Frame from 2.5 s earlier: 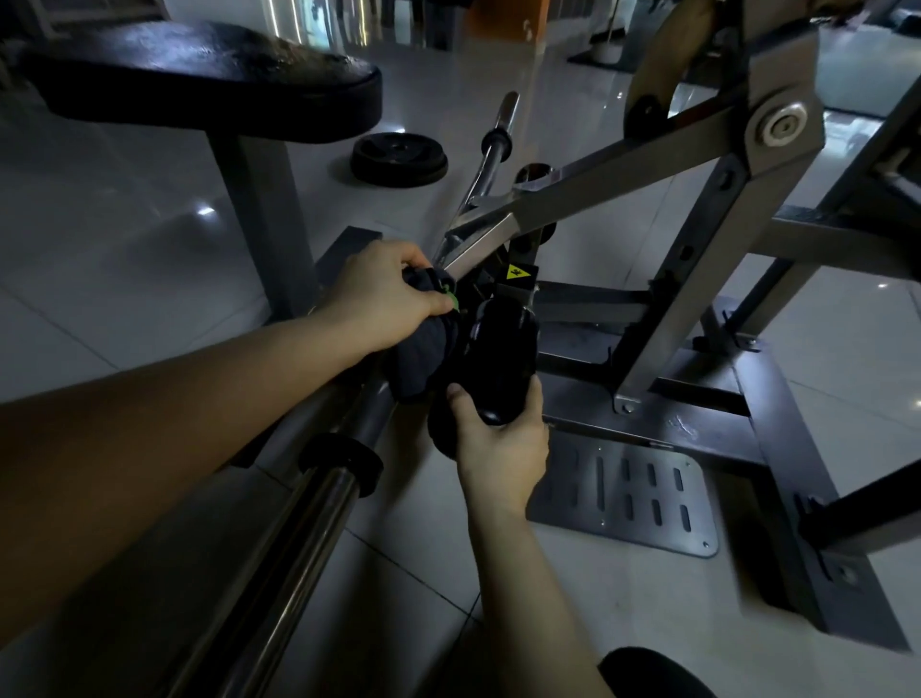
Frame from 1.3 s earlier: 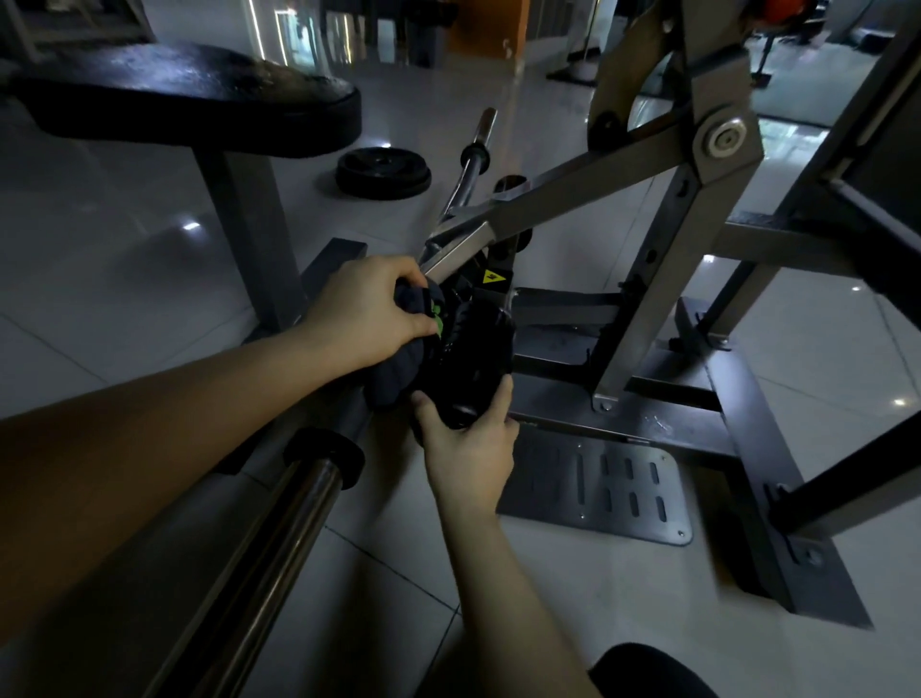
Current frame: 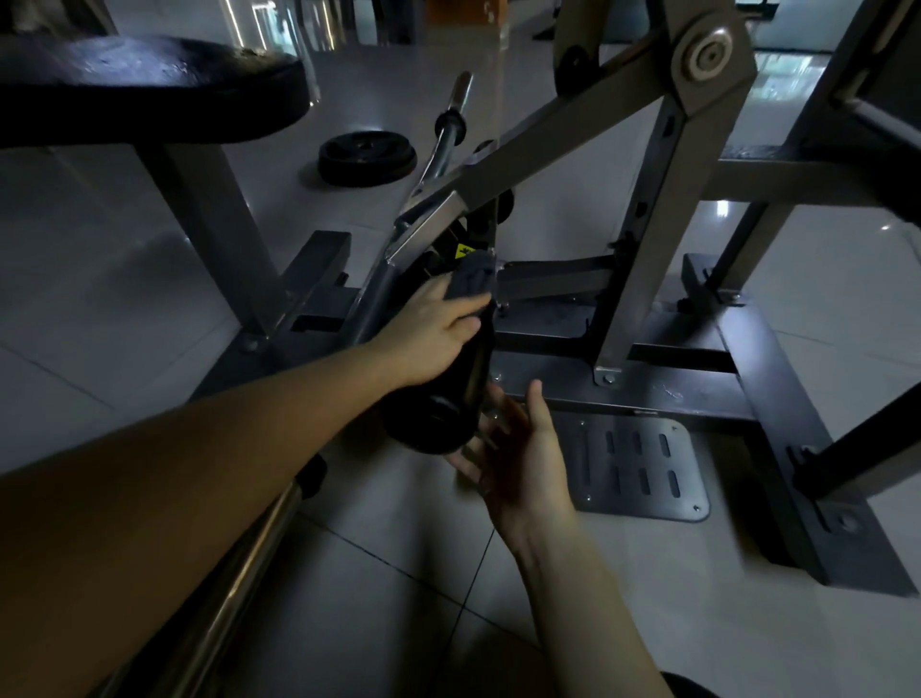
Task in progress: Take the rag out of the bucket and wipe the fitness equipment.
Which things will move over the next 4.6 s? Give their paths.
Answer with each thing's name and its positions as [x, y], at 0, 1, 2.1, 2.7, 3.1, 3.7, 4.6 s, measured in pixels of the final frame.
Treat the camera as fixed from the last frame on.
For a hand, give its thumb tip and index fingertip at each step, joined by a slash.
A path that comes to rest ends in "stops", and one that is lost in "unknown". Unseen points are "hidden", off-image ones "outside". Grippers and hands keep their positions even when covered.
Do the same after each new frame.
dark blue rag with green patch: [469, 281] [435, 310] [419, 277] [386, 352] [336, 351] [349, 324] [360, 334]
left hand: [474, 317]/[489, 290] [494, 364]/[455, 308] [508, 306]/[450, 275] [421, 393]/[427, 357] [358, 326]/[383, 313] [357, 315]/[368, 245] [358, 319]/[372, 285]
right hand: [529, 384]/[478, 385] [516, 380]/[464, 384] [500, 385]/[457, 380] [462, 370]/[453, 371] [393, 366]/[454, 366] [435, 390]/[442, 382] [421, 378]/[450, 373]

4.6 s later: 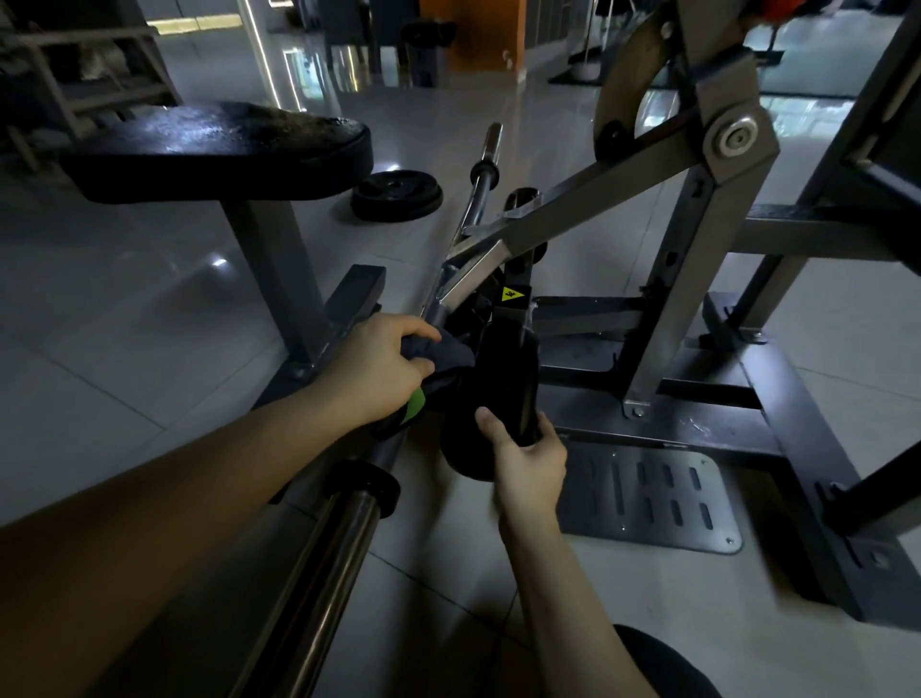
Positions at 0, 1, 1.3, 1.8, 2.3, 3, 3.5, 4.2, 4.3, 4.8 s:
dark blue rag with green patch: [429, 371] [499, 370] [496, 334] [500, 321] [505, 331] [501, 321] [478, 390] [453, 449] [439, 465] [265, 572]
left hand: [428, 358]/[440, 328] [500, 374]/[491, 333] [502, 344]/[472, 318] [509, 328]/[474, 317] [524, 337]/[477, 309] [519, 330]/[479, 308] [490, 400]/[462, 367] [454, 485]/[442, 415] [442, 502]/[430, 426] [194, 563]/[226, 546]
right hand: [480, 411]/[503, 407] [546, 424]/[510, 420] [541, 423]/[510, 421] [539, 417]/[509, 411] [533, 416]/[504, 412] [533, 422]/[503, 417] [522, 427]/[506, 420] [506, 396]/[464, 398] [482, 430]/[447, 425] [485, 494]/[454, 482]

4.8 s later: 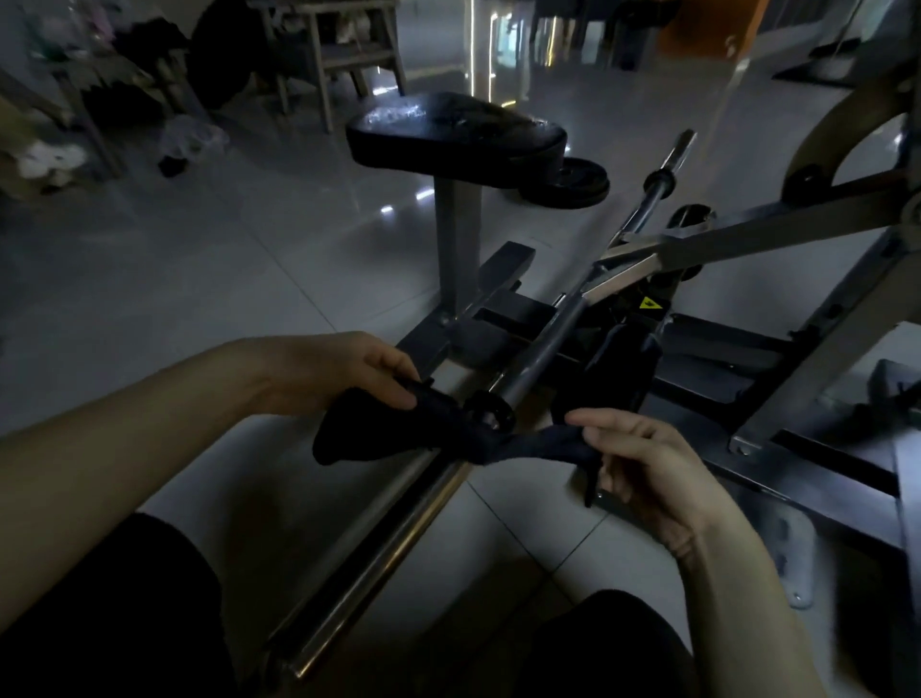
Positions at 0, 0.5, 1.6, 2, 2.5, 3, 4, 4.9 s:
dark blue rag with green patch: [439, 429] [464, 453] [460, 468] [452, 481] [424, 508] [387, 564] [410, 533] [462, 448]
left hand: [412, 406]/[422, 407] [463, 393]/[456, 392] [487, 450]/[466, 452] [487, 451]/[471, 464] [443, 518]/[427, 496] [404, 575]/[400, 555] [444, 535]/[422, 514] [457, 401]/[463, 423]
right hand: [584, 438]/[563, 424] [516, 455]/[531, 506] [487, 468]/[465, 472] [486, 468]/[466, 478] [467, 484]/[454, 489] [434, 524]/[427, 528] [481, 484]/[455, 500] [495, 431]/[496, 447]

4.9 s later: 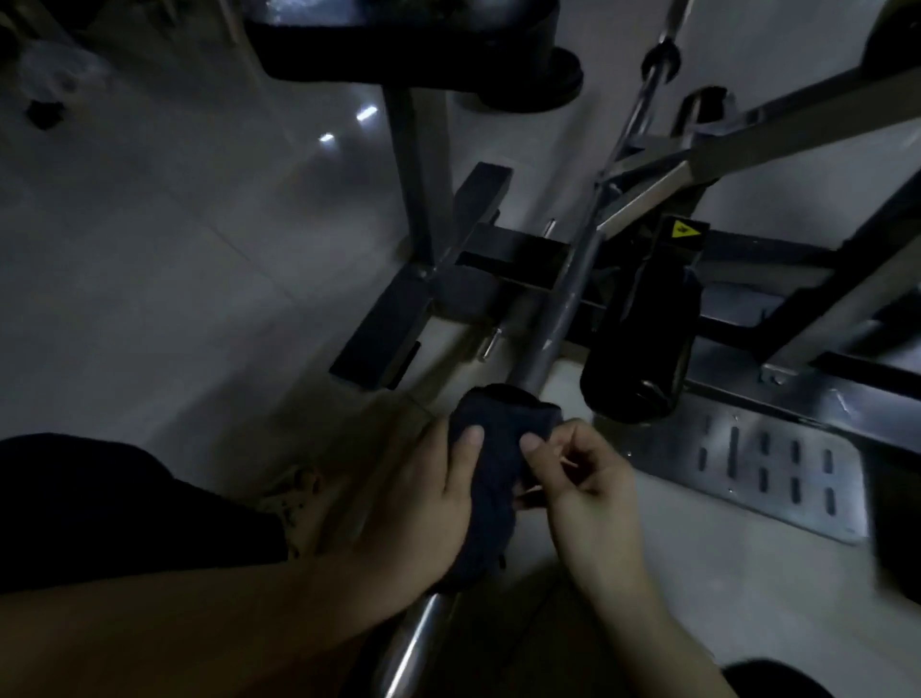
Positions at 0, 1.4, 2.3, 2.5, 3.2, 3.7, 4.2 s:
dark blue rag with green patch: [492, 475] [530, 394] [552, 326] [538, 350] [544, 322] [565, 289] [569, 295]
left hand: [480, 424]/[484, 433] [561, 308]/[566, 343] [586, 258]/[588, 293] [569, 290]/[577, 327] [567, 279]/[577, 311] [606, 222]/[595, 269] [597, 260]/[583, 231]
right hand: [530, 443]/[534, 464] [547, 352]/[536, 362] [560, 303]/[561, 324] [547, 329]/[546, 344] [551, 304]/[551, 312] [564, 272]/[568, 288] [542, 312]/[595, 275]

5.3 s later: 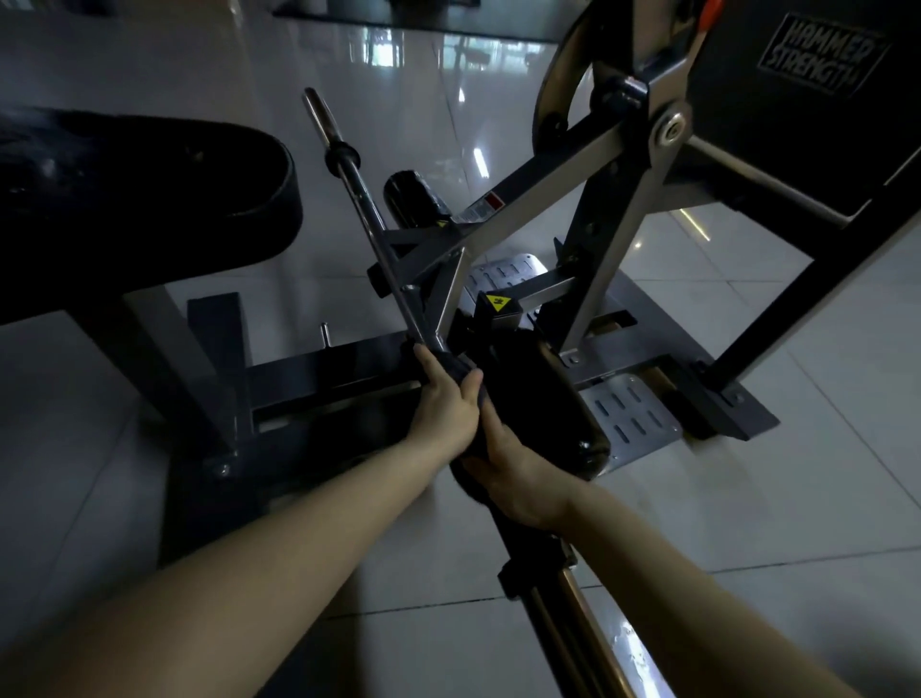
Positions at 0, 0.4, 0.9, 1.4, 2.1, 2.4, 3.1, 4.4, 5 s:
dark blue rag with green patch: [472, 417] [458, 398] [493, 468] [506, 505] [514, 559] [523, 536] [813, 290] hidden outside
left hand: [473, 367]/[415, 345] [458, 341]/[403, 325] [499, 416]/[433, 388] [507, 451]/[457, 431] [506, 508]/[511, 541] [507, 460]/[514, 489] [845, 172]/[830, 128] unknown
right hand: [456, 452]/[483, 379] [450, 421]/[469, 367] [486, 508]/[500, 438] [510, 508]/[517, 521] [549, 523]/[542, 548] [568, 504]/[546, 511] [878, 194]/[821, 205] unknown

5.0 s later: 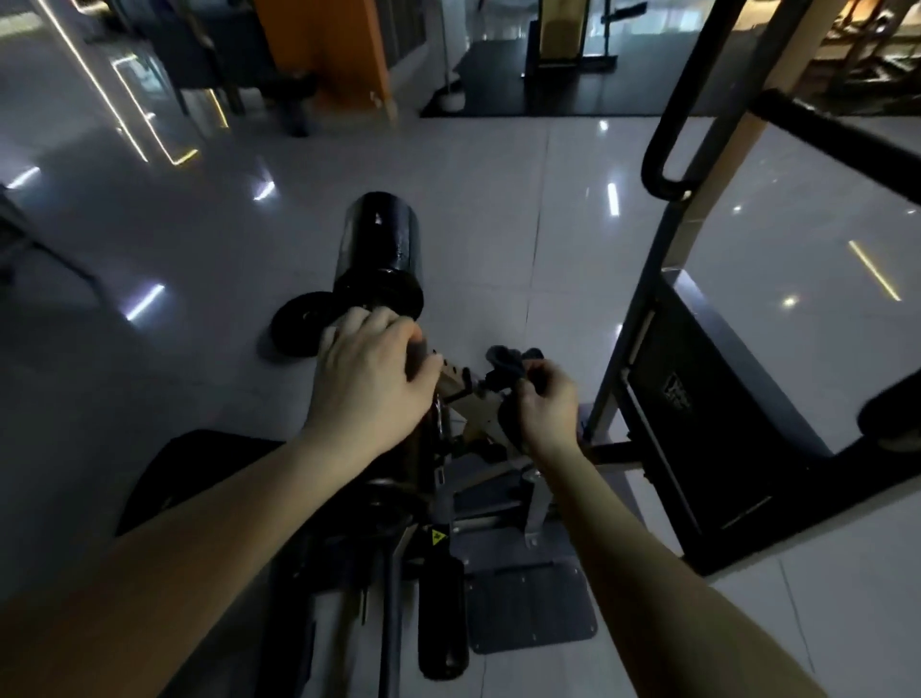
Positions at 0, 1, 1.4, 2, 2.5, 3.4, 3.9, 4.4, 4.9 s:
dark blue rag with green patch: [514, 386] [497, 395] [502, 401] [494, 401] [494, 399] [483, 384] [483, 385] [491, 399] [483, 378]
left hand: [435, 356]/[414, 347] [411, 359]/[411, 359] [417, 365]/[412, 359] [420, 365]/[413, 358] [420, 364]/[413, 359] [419, 367]/[415, 360] [426, 368]/[417, 362] [431, 368]/[416, 357] [510, 393]/[495, 378]
right hand: [522, 386]/[517, 372] [493, 390]/[506, 365] [496, 385]/[500, 374] [495, 390]/[507, 375] [496, 398]/[499, 386] [485, 357]/[483, 375] [481, 365]/[490, 375] [495, 359]/[489, 378] [486, 365]/[486, 386]

